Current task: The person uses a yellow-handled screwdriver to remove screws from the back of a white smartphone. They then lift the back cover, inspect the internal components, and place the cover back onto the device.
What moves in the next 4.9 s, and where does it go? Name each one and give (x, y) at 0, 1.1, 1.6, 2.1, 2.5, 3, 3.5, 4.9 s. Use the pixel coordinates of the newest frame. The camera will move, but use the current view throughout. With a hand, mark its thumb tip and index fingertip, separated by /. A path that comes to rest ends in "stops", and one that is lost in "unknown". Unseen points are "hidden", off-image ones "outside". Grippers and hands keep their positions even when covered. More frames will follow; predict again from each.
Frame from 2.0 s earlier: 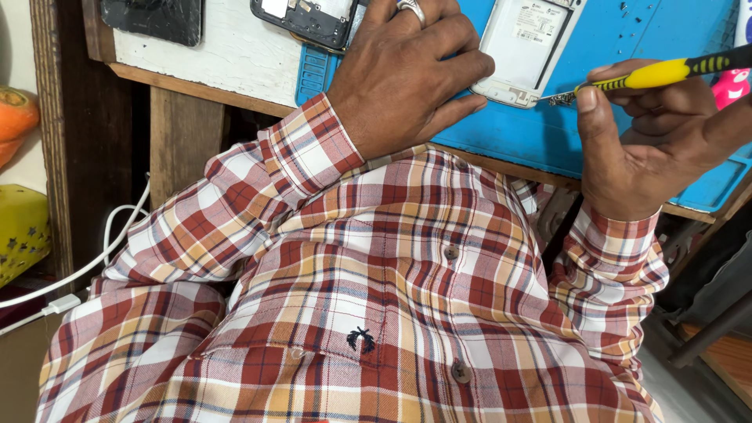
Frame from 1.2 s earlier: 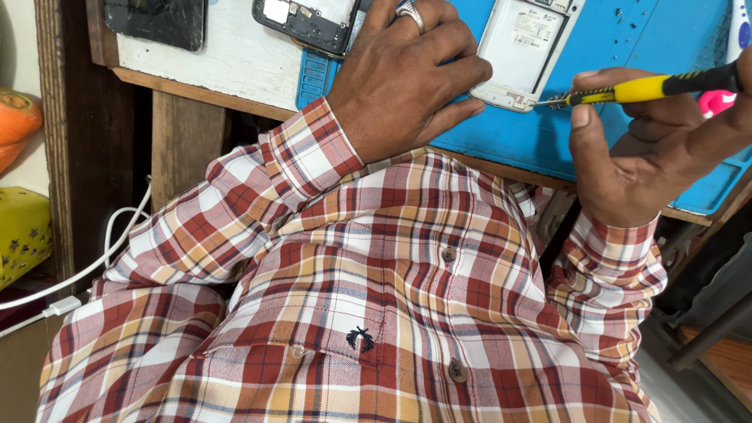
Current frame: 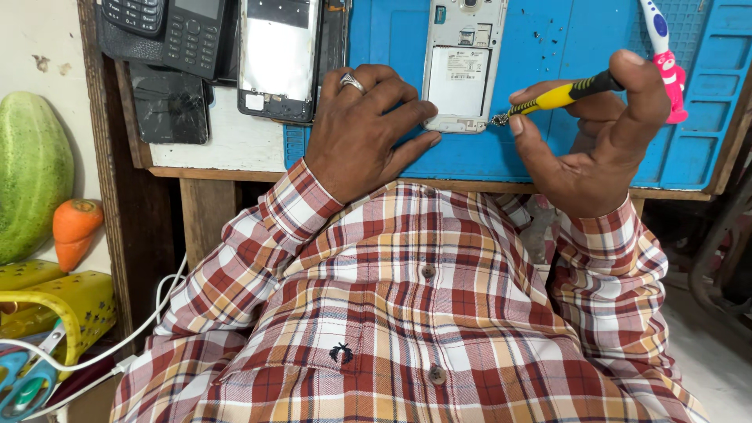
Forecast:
yellow and black screwdriver: (557, 98) (531, 113) (535, 109) (546, 101) (547, 100) (552, 98) (547, 99) (544, 101)
right hand: (518, 118)/(616, 62) (499, 129)/(579, 84) (504, 129)/(588, 78) (511, 122)/(603, 70) (512, 122)/(604, 63) (519, 122)/(616, 60) (513, 127)/(604, 66) (512, 118)/(598, 71)

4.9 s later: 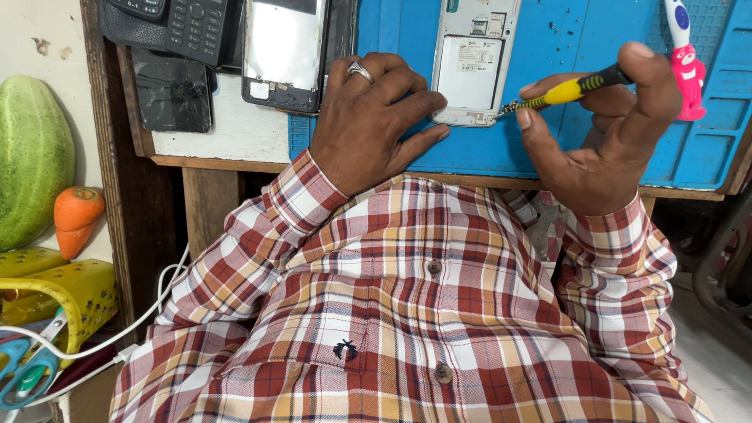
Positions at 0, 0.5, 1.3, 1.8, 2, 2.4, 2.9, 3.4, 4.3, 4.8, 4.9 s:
right hand: (527, 109)/(625, 58) (529, 109)/(628, 54) (531, 110)/(633, 50) (532, 108)/(638, 48) (528, 108)/(632, 49) (528, 108)/(629, 51) (517, 118)/(610, 65) (515, 120)/(611, 64) (527, 114)/(625, 64) (526, 108)/(625, 48) (529, 109)/(631, 42)

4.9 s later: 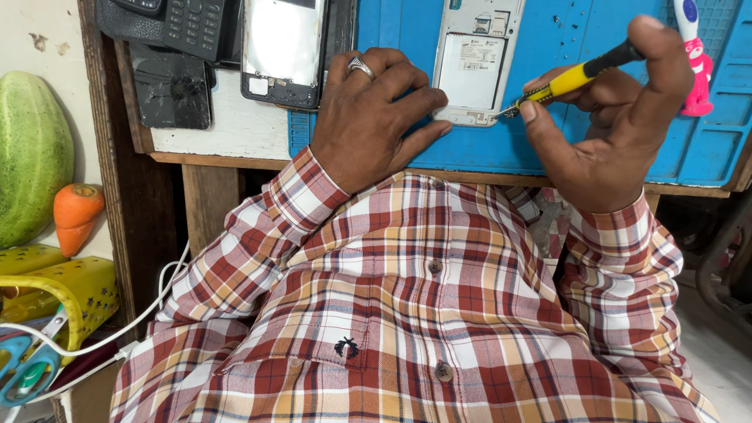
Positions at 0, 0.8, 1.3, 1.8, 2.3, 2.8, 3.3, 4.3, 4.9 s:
yellow and black screwdriver: (569, 80) (575, 77) (576, 78) (571, 84) (580, 83) (576, 84) (560, 98) (568, 88) (570, 86)
right hand: (533, 106)/(637, 39) (540, 104)/(651, 34) (539, 105)/(653, 38) (537, 107)/(648, 39) (542, 104)/(658, 41) (540, 110)/(644, 55) (524, 115)/(627, 65) (534, 112)/(643, 52) (537, 114)/(646, 50)

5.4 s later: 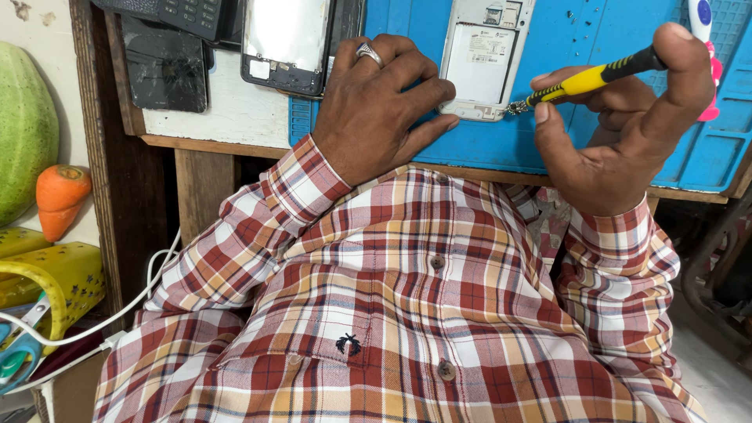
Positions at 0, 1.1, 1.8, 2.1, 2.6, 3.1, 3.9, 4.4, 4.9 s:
yellow and black screwdriver: (584, 81) (571, 90) (578, 82) (599, 76) (623, 70) (623, 56) (641, 58) (670, 50) (631, 71)
left hand: (454, 124)/(443, 96) (453, 123)/(442, 93) (447, 122)/(440, 95) (455, 124)/(445, 95) (476, 118)/(483, 106) (512, 93)/(508, 83) (521, 113)/(521, 102) (477, 102)/(480, 75) (450, 116)/(451, 94)
right hand: (546, 107)/(672, 41) (530, 112)/(650, 58) (533, 106)/(653, 46) (551, 97)/(697, 40) (558, 96)/(729, 42) (572, 92)/(728, 18) (579, 86)/outside (599, 86)/outside (578, 96)/(736, 34)

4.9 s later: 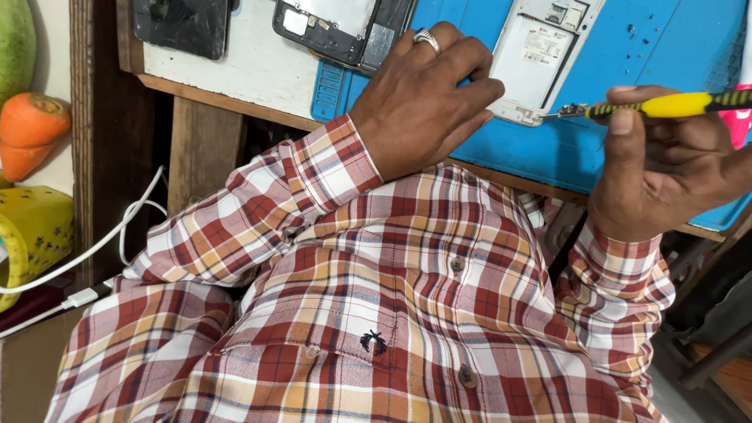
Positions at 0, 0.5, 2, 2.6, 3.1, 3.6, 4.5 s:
yellow and black screwdriver: (674, 106) (639, 109) (589, 110) (591, 101) (585, 105) (595, 101) (600, 97)
right hand: (611, 121)/outside (598, 117)/outside (541, 121)/(675, 89) (544, 112)/(681, 71) (546, 117)/(671, 77) (533, 115)/(682, 79) (540, 107)/(682, 74)

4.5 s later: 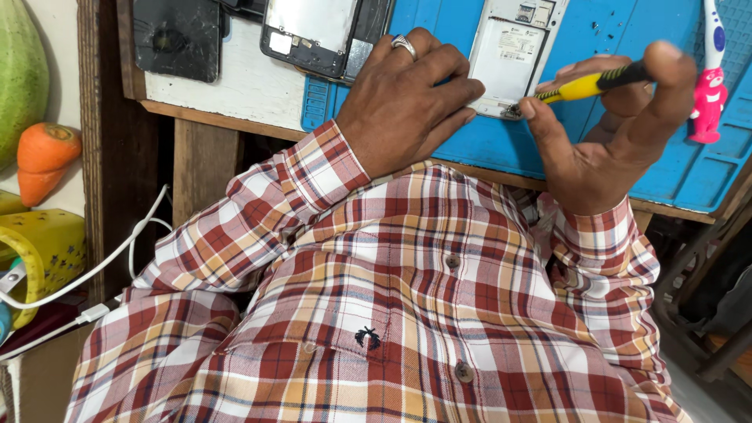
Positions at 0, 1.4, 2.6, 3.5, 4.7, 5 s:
yellow and black screwdriver: (579, 88) (556, 102) (573, 92) stops
left hand: (472, 115)/(474, 90) (547, 128)/(553, 98) (560, 122)/(578, 83) (565, 126)/(572, 88) (557, 126)/(535, 79) (578, 124)/(565, 85)
right hand: (525, 102)/(651, 59) (554, 168)/(606, 80) (566, 170)/(640, 61) (575, 166)/(640, 65) (573, 173)/(641, 70) (574, 178)/(646, 69)

